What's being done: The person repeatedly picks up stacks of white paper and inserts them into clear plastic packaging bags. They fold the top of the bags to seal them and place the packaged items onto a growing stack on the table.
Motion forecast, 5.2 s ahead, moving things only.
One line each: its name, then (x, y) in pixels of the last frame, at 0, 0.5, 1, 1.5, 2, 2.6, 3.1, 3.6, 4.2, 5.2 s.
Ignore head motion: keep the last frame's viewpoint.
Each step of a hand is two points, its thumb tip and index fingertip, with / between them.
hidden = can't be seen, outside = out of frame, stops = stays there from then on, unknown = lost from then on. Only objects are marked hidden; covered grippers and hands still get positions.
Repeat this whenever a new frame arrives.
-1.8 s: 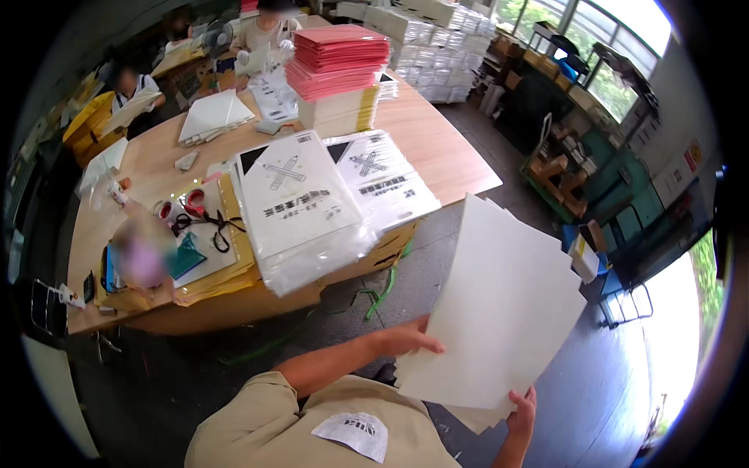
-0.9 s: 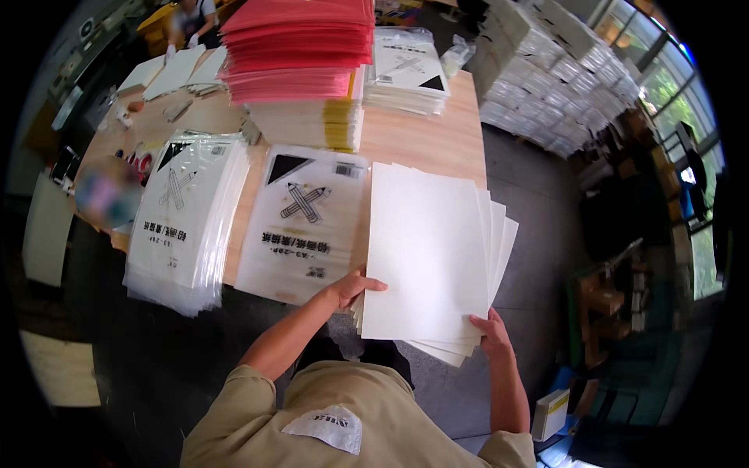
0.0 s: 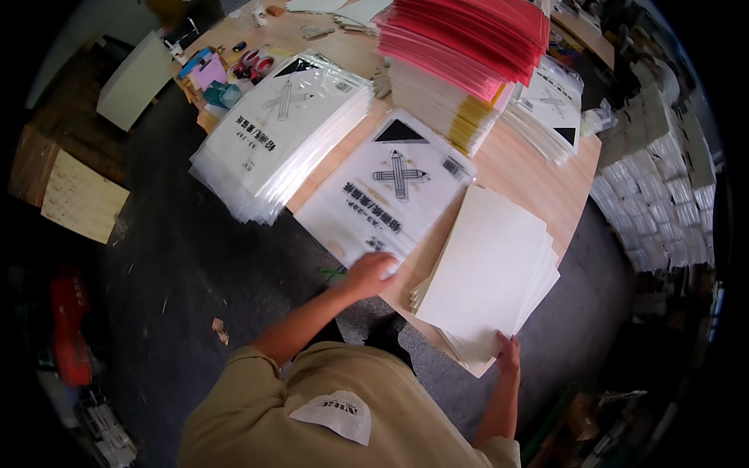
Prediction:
clear printed plastic bag: (386, 193) (388, 196) (383, 193) (381, 203) (376, 210) (378, 206) (373, 211) (373, 219) (388, 220) (400, 110)
left hand: (398, 277)/(394, 260) (362, 251)/(363, 247) (360, 249)/(362, 246) (348, 244)/(355, 242) (338, 279)/(355, 262) (358, 271)/(361, 267) (353, 214)/(356, 214) (349, 238)/(353, 231) (347, 202)/(352, 198) (322, 111)/(327, 110)
right hand: (500, 333)/(497, 329) (407, 326)/(413, 321) (368, 250)/(363, 246) (366, 253)/(364, 252) (374, 275)/(372, 275) (366, 272)/(364, 274) (378, 284)/(384, 296) (403, 292)/(407, 296) (416, 292)/(415, 291) (477, 266)/(502, 234)

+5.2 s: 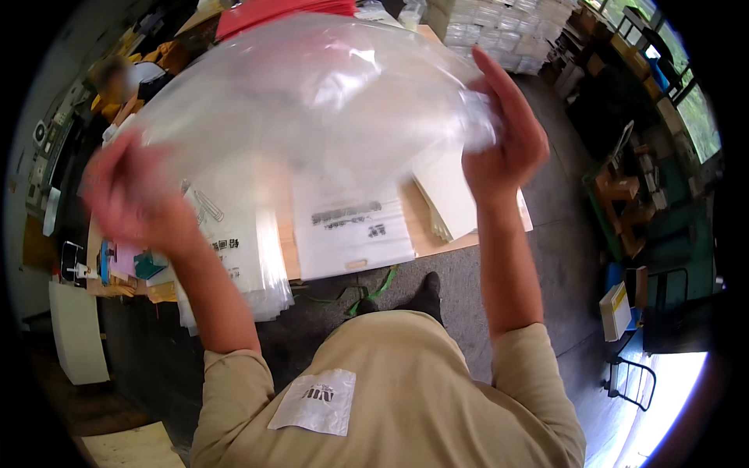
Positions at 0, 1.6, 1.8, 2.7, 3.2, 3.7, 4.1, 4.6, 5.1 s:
bundle of white paper sheets: hidden hidden hidden (462, 179) (457, 201) (499, 127) (521, 109) (477, 145) (485, 170)
clear printed plastic bag: (316, 105) (331, 210) (327, 217) stops
left hand: (262, 156)/(265, 152) (353, 258)/(363, 228) (414, 272)/(418, 244) (450, 211)/(443, 207) (445, 229)/(431, 218) (506, 216)/(478, 178) (536, 237)/(510, 177) (518, 220)/(463, 178) (405, 273)/(379, 268)
right hand: (468, 119)/(463, 82) (429, 261)/(427, 259) (458, 242)/(454, 248) (487, 240)/(480, 244) (502, 212)/(491, 216) (517, 199)/(510, 176) (531, 197)/(531, 160) (511, 219)/(509, 192) (515, 233)/(514, 219)

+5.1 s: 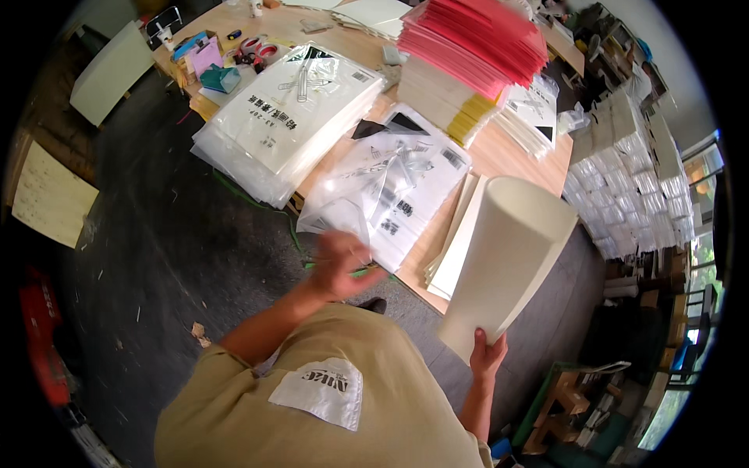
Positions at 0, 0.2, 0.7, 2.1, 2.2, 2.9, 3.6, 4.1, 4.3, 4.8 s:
bundle of white paper sheets: (506, 263) (459, 282) (374, 273) (411, 215) (399, 212) (397, 223) (375, 219) (386, 207) (400, 191) (380, 223)
clear printed plastic bag: (363, 187) (367, 191) (377, 186) (421, 206) (416, 205) (408, 220) (379, 223) (383, 209) (392, 192) (375, 225)
left hand: (380, 268)/(369, 243) (336, 218)/(329, 199) (375, 206)/(375, 202) (345, 284)/(360, 248) (340, 266)/(346, 227) (327, 262)/(334, 259) (316, 249)/(318, 241) (316, 209)/(322, 203) (321, 187)/(325, 183) (304, 246)/(308, 245)
right hand: (480, 328)/(490, 318) (445, 346)/(457, 335) (376, 345)/(393, 332) (386, 235)/(399, 239) (387, 231)/(395, 236) (389, 232)/(407, 245) (327, 300)/(340, 289) (420, 265)/(412, 267) (435, 258)/(428, 265) (407, 300)/(392, 317)

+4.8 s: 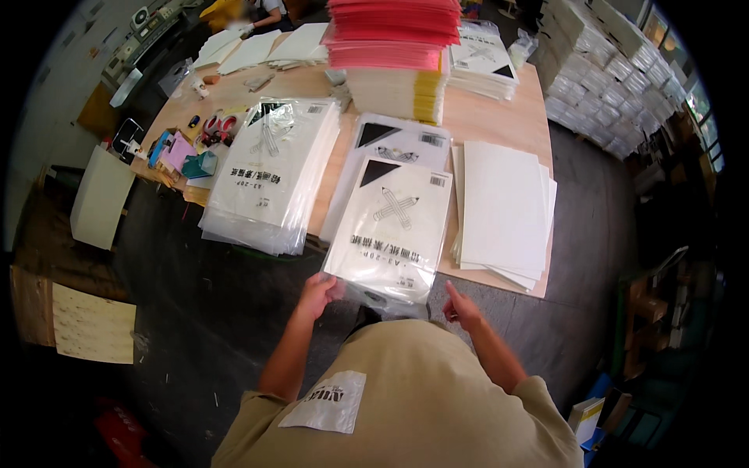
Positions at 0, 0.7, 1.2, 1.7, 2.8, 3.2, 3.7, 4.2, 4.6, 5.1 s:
bundle of white paper sheets: (391, 228) (391, 209) (269, 160) (279, 160) (269, 158) stops
clear printed plastic bag: (390, 232) (390, 215) (267, 164) (278, 165) (267, 161) stops
clear printed plastic bag: (398, 146) (398, 146) (398, 146) (398, 146) (398, 146) (388, 184) (389, 179) (391, 178) (392, 191) (388, 218)
left hand: (334, 277)/(338, 275) (338, 253)/(329, 239) (224, 193)/(217, 186) (232, 186)/(229, 185) (342, 268)/(344, 262) (373, 229)/(376, 216) (375, 208)/(378, 203) (384, 229)/(379, 218) (382, 206)/(375, 202) (377, 209)/(373, 209)
right hand: (446, 286)/(440, 307) (426, 276)/(425, 264) (298, 202)/(304, 200) (299, 169)/(322, 160) (413, 257)/(414, 250) (411, 222)/(414, 220) (422, 201)/(424, 200) (384, 215)/(383, 217) (429, 244)/(421, 241) (432, 233)/(425, 240)

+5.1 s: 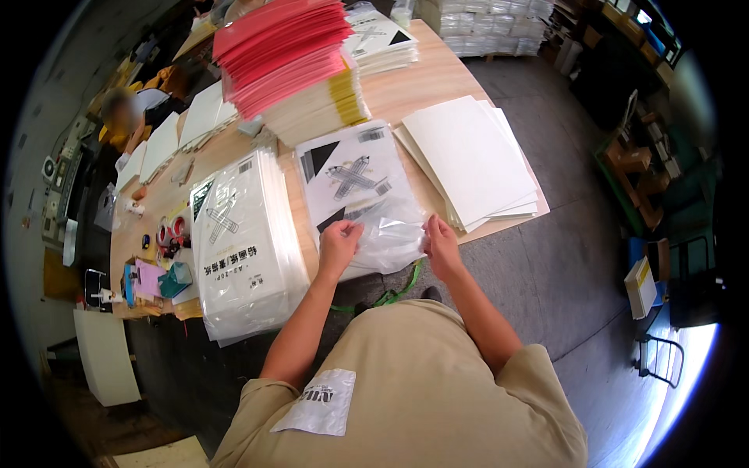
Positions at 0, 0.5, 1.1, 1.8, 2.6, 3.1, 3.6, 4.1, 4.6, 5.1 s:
clear printed plastic bag: (374, 228) (368, 233) (359, 240) (363, 186) (203, 153) (337, 202) (340, 206) (354, 208) stops
left hand: (365, 227)/(360, 229) (337, 235)/(337, 233) (369, 254)/(364, 251) (295, 189)/(300, 179) (127, 214)/(122, 193) (275, 218)/(281, 212) (309, 207)/(322, 193) (356, 252)/(357, 212) (427, 283)/(431, 260) (434, 223)/(439, 230)
right hand: (427, 219)/(424, 228) (421, 244)/(420, 233) (398, 258)/(409, 236) (437, 168)/(432, 158) (366, 103)/(365, 43) (397, 197)/(388, 187) (382, 242)/(387, 236) (445, 240)/(450, 230) (464, 229)/(464, 218) (477, 218)/(475, 211)

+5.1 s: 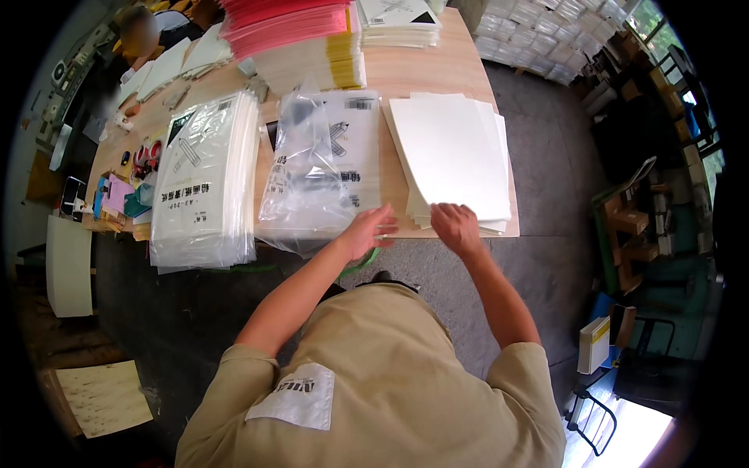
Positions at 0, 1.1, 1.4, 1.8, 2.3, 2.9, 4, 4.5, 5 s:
bundle of white paper sheets: (447, 154) (412, 211) (438, 160) (516, 142) (466, 165) (427, 169) (361, 260) (344, 229) (345, 158)
clear printed plastic bag: (307, 170) (307, 170) (307, 170) (307, 170) (307, 170) (307, 170) (296, 171) (318, 177) (325, 156)
left hand: (387, 209)/(394, 217) (377, 225)/(379, 204) (402, 207)/(388, 172) (453, 285)/(451, 201) (443, 270)/(424, 183) (418, 246)/(397, 189) (295, 200)/(307, 182) (330, 246)/(349, 229) (312, 265)/(333, 247)
right hand: (435, 217)/(434, 210) (458, 231)/(448, 233) (465, 204)/(464, 189) (452, 271)/(489, 197) (451, 277)/(470, 227) (427, 267)/(438, 225) (399, 317)/(406, 294) (357, 285)/(372, 268) (338, 191)/(333, 193)

